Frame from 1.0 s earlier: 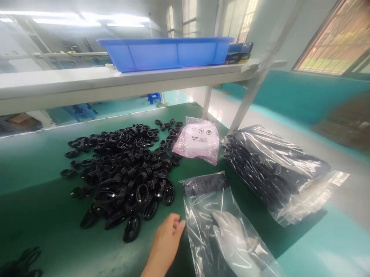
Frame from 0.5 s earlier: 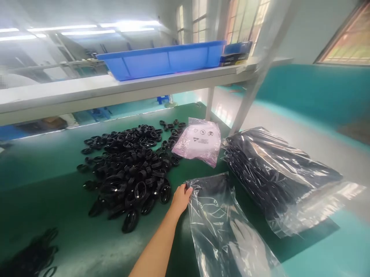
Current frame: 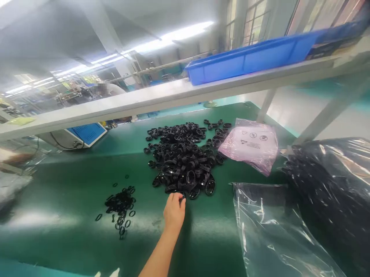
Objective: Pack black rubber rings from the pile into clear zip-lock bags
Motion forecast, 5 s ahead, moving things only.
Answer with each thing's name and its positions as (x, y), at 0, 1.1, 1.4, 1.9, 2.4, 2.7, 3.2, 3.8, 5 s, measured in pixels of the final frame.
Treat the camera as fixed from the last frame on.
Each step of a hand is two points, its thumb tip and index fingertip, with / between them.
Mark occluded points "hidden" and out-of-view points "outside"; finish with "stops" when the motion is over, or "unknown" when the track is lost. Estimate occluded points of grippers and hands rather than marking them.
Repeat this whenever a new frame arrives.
black coiled ring bundle: (180, 199) (194, 231) (190, 226) (196, 218) hidden hidden hidden hidden (196, 217)
black coiled ring bundle: hidden hidden hidden (176, 189) (176, 211) (176, 210) (171, 211) (168, 218) (158, 216)
left hand: (183, 199)/(183, 197) (184, 229)/(195, 221) (178, 220)/(185, 214) (175, 192)/(176, 192) (162, 212)/(167, 210) (166, 206)/(167, 209) (168, 215)/(171, 215) (159, 215)/(168, 209) (177, 210)/(184, 201)

